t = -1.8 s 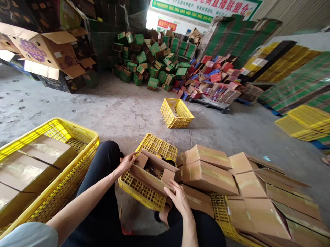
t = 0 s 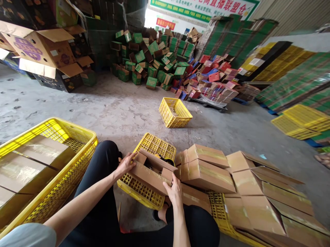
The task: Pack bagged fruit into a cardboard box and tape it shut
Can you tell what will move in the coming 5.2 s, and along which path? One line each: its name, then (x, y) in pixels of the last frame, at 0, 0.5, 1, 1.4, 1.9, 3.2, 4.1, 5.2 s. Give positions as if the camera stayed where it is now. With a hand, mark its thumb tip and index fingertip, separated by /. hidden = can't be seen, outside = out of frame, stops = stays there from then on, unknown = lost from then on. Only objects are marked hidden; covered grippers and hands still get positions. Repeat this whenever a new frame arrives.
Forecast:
left hand: (134, 164)/(138, 154) (133, 164)/(138, 155) (133, 164)/(138, 154) (133, 164)/(138, 154) (134, 163)/(139, 153) (134, 163)/(139, 159) stops
right hand: (165, 181)/(171, 173) (172, 172)/(177, 167) (176, 172)/(174, 170) (176, 172)/(173, 170) (174, 173)/(172, 171) (172, 178)/(171, 178) stops

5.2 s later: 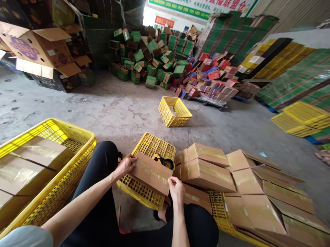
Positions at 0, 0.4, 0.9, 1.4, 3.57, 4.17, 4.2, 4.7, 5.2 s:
small brown cardboard box: (151, 174) (150, 173) (151, 173) (151, 174) (150, 171) (144, 170) (143, 170) (142, 172) (142, 172)
yellow tape dispenser: (164, 162) (164, 162) (164, 162) (164, 162) hidden (147, 161) (147, 161) (144, 162) (143, 161)
left hand: (133, 163)/(139, 160) (135, 160)/(138, 160) (137, 159)/(135, 154) (139, 159)/(138, 162) (136, 158)/(138, 157) (134, 148)/(136, 150) (134, 148)/(136, 151) (138, 153)/(137, 154) (136, 152)/(135, 154)

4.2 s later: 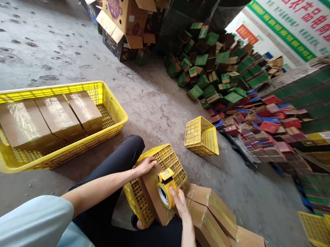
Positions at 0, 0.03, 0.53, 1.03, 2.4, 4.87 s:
yellow tape dispenser: (167, 189) (167, 189) (165, 188) (164, 187) (161, 183) (166, 193)
left hand: (158, 163)/(157, 163) (158, 162)/(157, 165) (160, 171)/(158, 171) (159, 170)/(156, 169) (148, 161)/(147, 160) (154, 173)/(154, 166)
right hand: (170, 186)/(166, 188) (170, 186)/(166, 188) (167, 186)/(164, 187) (166, 185)/(163, 185) (160, 177)/(163, 185) (165, 185)/(167, 193)

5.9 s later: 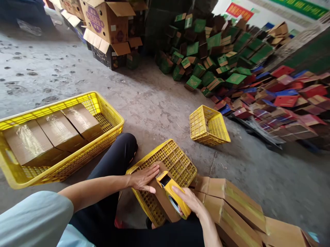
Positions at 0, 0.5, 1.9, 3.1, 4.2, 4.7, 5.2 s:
small brown cardboard box: (162, 193) (163, 194) (165, 198) (166, 198) (168, 198) (169, 196) (170, 193)
yellow tape dispenser: (174, 195) (175, 198) (181, 208) (185, 219) (193, 228) stops
left hand: (151, 194)/(159, 170) (152, 199)/(161, 173) (154, 206)/(165, 180) (155, 213)/(171, 189) (150, 202)/(169, 190) (157, 193)/(170, 187) (159, 203)/(176, 189)
right hand: (172, 187)/(176, 196) (173, 189)/(176, 201) (179, 199)/(180, 209) (184, 204)/(185, 220) (191, 216)/(193, 229) (196, 216)/(196, 229) (193, 214)/(193, 228)

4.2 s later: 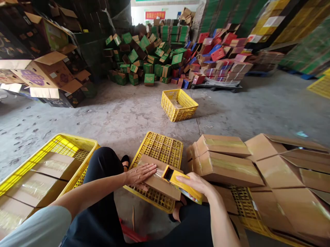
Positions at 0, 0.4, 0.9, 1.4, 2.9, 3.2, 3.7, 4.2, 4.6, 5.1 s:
yellow tape dispenser: (183, 185) (184, 182) (184, 183) (187, 185) (202, 201) (203, 203) (207, 209) (207, 210) (202, 206) (201, 211)
left hand: (147, 191)/(156, 170) (148, 180)/(157, 167) (153, 186)/(161, 165) unknown
right hand: (176, 176)/(184, 185) (179, 174)/(185, 183) (178, 174)/(184, 185) (182, 177)/(188, 188) (196, 190)/(201, 202) (196, 192)/(202, 206) (203, 198)/(207, 212) (202, 199)/(206, 211) (196, 194)/(202, 210) (196, 200)/(201, 215)

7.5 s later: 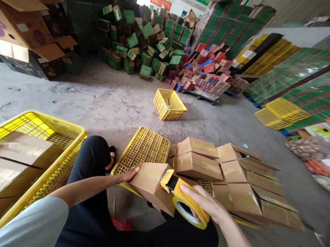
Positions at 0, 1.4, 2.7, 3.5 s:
yellow tape dispenser: (185, 199) (175, 196) stops
right hand: (179, 183)/(185, 201) (166, 184)/(171, 194) (170, 188)/(175, 191) (173, 191)/(176, 196)

